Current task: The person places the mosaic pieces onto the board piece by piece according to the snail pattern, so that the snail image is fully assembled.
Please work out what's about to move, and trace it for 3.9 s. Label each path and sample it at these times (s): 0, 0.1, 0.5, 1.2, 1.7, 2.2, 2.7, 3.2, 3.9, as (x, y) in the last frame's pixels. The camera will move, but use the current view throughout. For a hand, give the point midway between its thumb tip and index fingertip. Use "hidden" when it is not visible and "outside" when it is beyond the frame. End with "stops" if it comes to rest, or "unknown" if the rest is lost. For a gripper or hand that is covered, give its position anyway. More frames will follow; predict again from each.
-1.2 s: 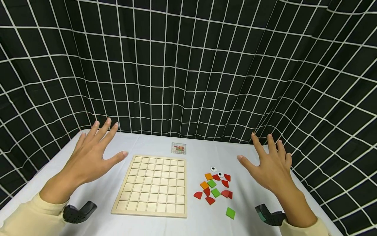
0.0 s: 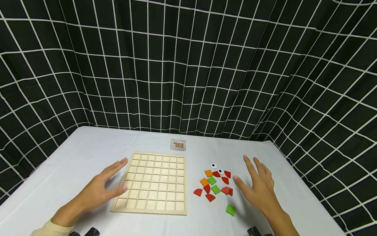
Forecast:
left hand: (131, 174) (131, 175) (130, 181) (130, 188) stops
right hand: (243, 166) (242, 168) (241, 173) (237, 184) (233, 188) (228, 191) stops

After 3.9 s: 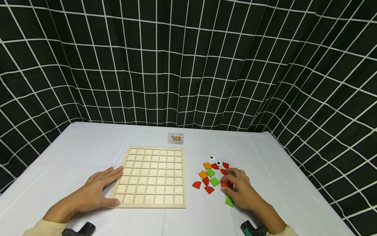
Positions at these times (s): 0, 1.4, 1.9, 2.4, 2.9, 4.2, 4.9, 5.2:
red quarter-circle mosaic piece: (224, 185) (185, 152) (174, 155) (171, 162) (170, 165) stops
right hand: (225, 186) (185, 152) (174, 153) (172, 161) (171, 165) (204, 153) (231, 168) (230, 175)

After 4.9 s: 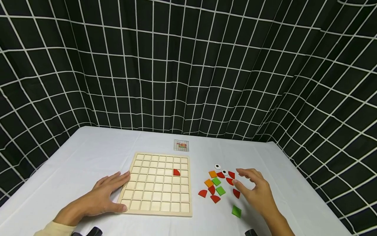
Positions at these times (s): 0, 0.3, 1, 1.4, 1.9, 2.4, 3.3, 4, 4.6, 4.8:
red quarter-circle mosaic piece: (236, 193) (236, 193) (234, 191) (235, 192) (235, 191) (235, 187) (204, 172) (180, 171) (175, 180) (175, 180)
right hand: (238, 176) (237, 183) (236, 191) (236, 192) (235, 192) (236, 187) (205, 172) (181, 171) (176, 180) (176, 180)

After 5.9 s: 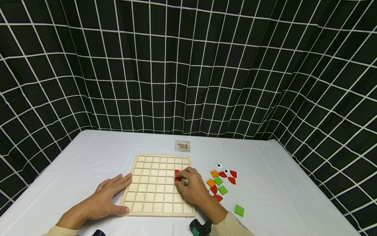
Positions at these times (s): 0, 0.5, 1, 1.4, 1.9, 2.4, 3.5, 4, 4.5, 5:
orange square mosaic piece: (214, 174) (214, 174) (214, 174) (214, 174) (214, 174) (214, 173) (216, 171) (215, 171) (213, 167) (199, 162)
right hand: (179, 180) (188, 166) (210, 156) (219, 161) (219, 169) (218, 171) (216, 171) (216, 171) (214, 166) (199, 162)

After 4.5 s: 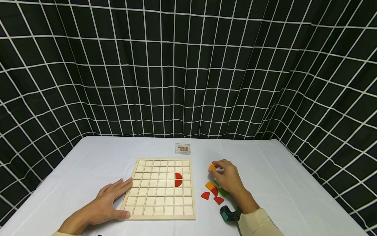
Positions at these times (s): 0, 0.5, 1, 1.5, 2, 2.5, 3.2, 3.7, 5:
orange square mosaic piece: (212, 168) (197, 163) (179, 163) (170, 167) (169, 174) stops
right hand: (213, 168) (198, 163) (180, 163) (171, 167) (171, 174) (171, 175) (172, 174) (182, 159) (212, 173)

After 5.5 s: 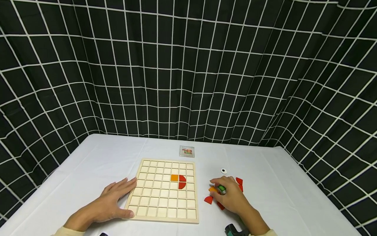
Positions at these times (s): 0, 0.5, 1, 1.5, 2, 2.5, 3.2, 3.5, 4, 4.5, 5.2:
orange square mosaic piece: (212, 189) (213, 189) (214, 186) (215, 179) (209, 172) (193, 168) (178, 172) (174, 177) (174, 184) stops
right hand: (214, 188) (215, 189) (216, 187) (217, 180) (212, 173) (195, 169) (180, 173) (178, 177) (176, 184) (177, 183) (191, 168)

